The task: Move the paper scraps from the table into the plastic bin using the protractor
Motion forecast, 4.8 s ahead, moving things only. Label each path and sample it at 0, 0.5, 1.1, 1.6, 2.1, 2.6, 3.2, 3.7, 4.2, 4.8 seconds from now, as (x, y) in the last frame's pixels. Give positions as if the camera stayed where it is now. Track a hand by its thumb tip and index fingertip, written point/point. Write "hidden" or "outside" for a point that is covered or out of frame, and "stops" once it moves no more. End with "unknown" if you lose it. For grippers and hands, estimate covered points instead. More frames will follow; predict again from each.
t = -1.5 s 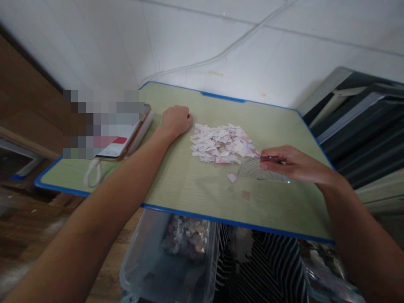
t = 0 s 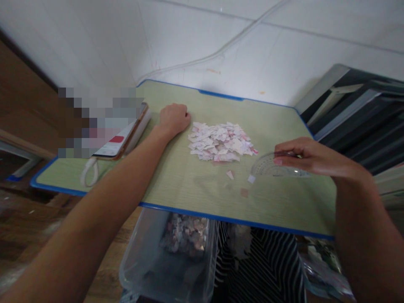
clear plastic protractor: (278, 166) (279, 200) (263, 187) (252, 178) (258, 172) (256, 169) (255, 169) (255, 167) (278, 192) (282, 201)
white paper scrap: (251, 179) (269, 226) hidden hidden hidden hidden hidden hidden hidden hidden
narrow white paper scrap: (230, 175) (230, 175) (230, 175) (230, 175) (230, 175) (230, 175) (228, 176) (229, 175) (259, 217) hidden
pinkish brown paper scrap: (244, 193) (244, 193) (244, 193) (230, 184) stops
right hand: (267, 162)/(286, 168) (267, 197)/(288, 195) unknown

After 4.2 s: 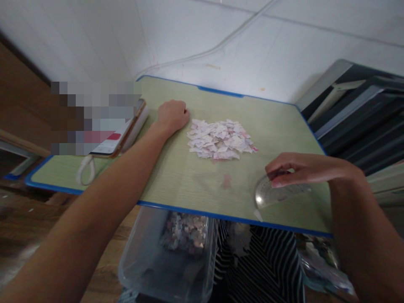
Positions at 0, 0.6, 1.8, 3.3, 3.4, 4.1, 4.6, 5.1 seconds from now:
clear plastic protractor: (278, 190) (282, 199) (228, 179) (214, 185) (211, 191) (207, 200) (192, 187) (188, 192)
pinkish brown paper scrap: (227, 181) (227, 181) (219, 190) (202, 201) (200, 206) hidden hidden hidden
right hand: (266, 188)/(284, 187) (272, 197)/(291, 193) (225, 177)/(246, 179) (213, 181)/(231, 184) (211, 187)/(228, 190) (205, 198)/(222, 199) (192, 184)/(205, 187) (186, 191)/(200, 192)

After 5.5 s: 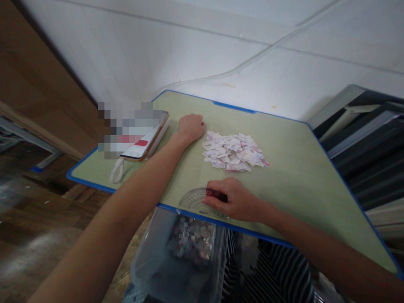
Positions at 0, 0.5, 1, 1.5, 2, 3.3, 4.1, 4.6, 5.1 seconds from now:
clear plastic protractor: (202, 202) (202, 205) (271, 154) (268, 167) (269, 183) (281, 197) (274, 181) (277, 186) (276, 186)
white paper strip: hidden hidden hidden (247, 180) (247, 193) (260, 213) hidden hidden hidden
white paper strip: hidden hidden hidden (243, 176) (243, 176) (243, 176) (247, 189) (246, 189) (251, 196)
right hand: (200, 200)/(214, 202) (198, 202)/(214, 205) (274, 148)/(278, 156) (264, 166)/(270, 171) (263, 177)/(269, 182) (272, 191)/(285, 196) (266, 178)/(273, 182) (268, 181)/(276, 186) (270, 184)/(279, 189)

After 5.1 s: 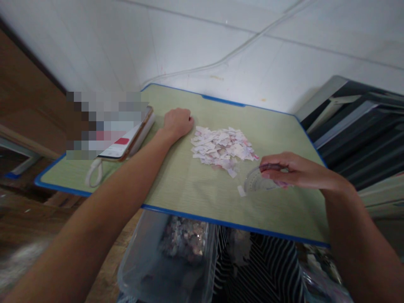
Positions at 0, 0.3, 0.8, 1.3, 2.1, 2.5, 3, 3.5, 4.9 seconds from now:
clear plastic protractor: (265, 179) (263, 180) (272, 206) (260, 168) (225, 195) (209, 206) (208, 206) (267, 158) (234, 182)
white paper strip: (241, 191) (244, 200) (266, 235) hidden hidden hidden hidden hidden hidden
right hand: (258, 177)/(268, 182) (255, 177)/(264, 181) (261, 202)/(274, 204) (255, 165)/(261, 169) (220, 192)/(242, 194) (206, 205)/(224, 206) (208, 205)/(226, 209) (260, 154)/(269, 161) (231, 178)/(242, 184)

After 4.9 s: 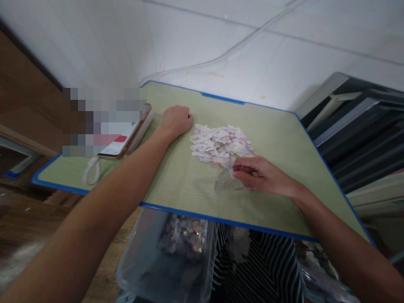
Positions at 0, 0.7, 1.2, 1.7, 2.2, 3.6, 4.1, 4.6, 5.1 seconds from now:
clear plastic protractor: (233, 179) (212, 193) (212, 202) (266, 159) (262, 167) (265, 196) (269, 201) (266, 202) (254, 182)
white paper scrap: hidden hidden hidden (225, 188) (225, 188) (225, 188) (225, 188) (225, 188) (232, 197)
right hand: (229, 175)/(241, 182) (211, 188)/(221, 192) (211, 194)/(223, 199) (257, 154)/(268, 160) (253, 163)/(262, 168) (254, 191)/(267, 195) (263, 198)/(271, 203) (259, 197)/(269, 200) (245, 179)/(260, 182)

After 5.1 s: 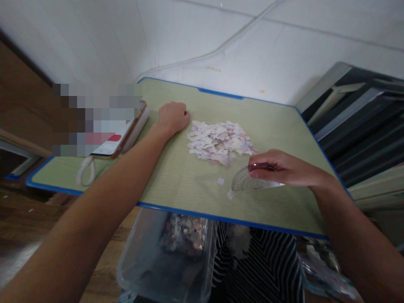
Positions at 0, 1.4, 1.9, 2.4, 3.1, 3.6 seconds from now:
clear plastic protractor: (254, 178) (280, 195) (277, 200) (270, 198) (269, 191) (269, 190)
white paper scrap: (221, 181) (257, 216) hidden hidden hidden hidden
left hand: (185, 112)/(183, 113) (185, 112)/(182, 113) (185, 113)/(182, 114) (185, 113)/(183, 114) (153, 61)/(152, 70) (125, 88)/(130, 88)
right hand: (244, 176)/(259, 179) (272, 191)/(277, 193) (271, 201)/(279, 204) (264, 198)/(270, 199) (264, 193)/(267, 193) (265, 188)/(268, 191)

